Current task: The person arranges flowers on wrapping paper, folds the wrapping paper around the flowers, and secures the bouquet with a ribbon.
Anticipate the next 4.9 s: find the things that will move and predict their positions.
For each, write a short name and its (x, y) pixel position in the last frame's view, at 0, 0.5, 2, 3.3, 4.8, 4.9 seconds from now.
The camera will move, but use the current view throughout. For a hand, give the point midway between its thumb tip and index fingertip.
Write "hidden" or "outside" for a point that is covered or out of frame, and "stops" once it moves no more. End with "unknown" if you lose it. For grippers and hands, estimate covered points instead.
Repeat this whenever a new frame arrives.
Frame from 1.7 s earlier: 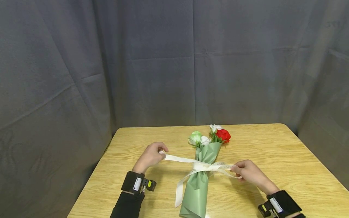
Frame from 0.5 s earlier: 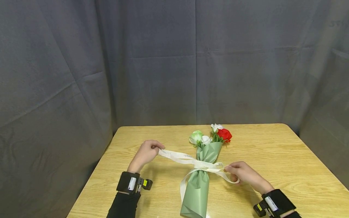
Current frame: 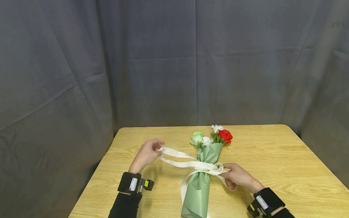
left hand: (165, 146) (164, 147) (173, 146) (161, 143) (153, 145) (154, 145)
right hand: (215, 169) (223, 169) (227, 165) (230, 164) (238, 162) (237, 162)

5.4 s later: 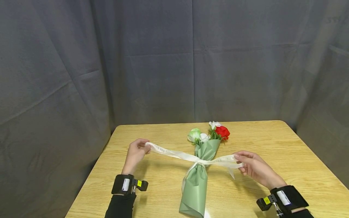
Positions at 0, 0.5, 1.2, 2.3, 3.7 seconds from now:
right hand: (230, 155) (228, 165) (233, 165) (238, 167) unknown

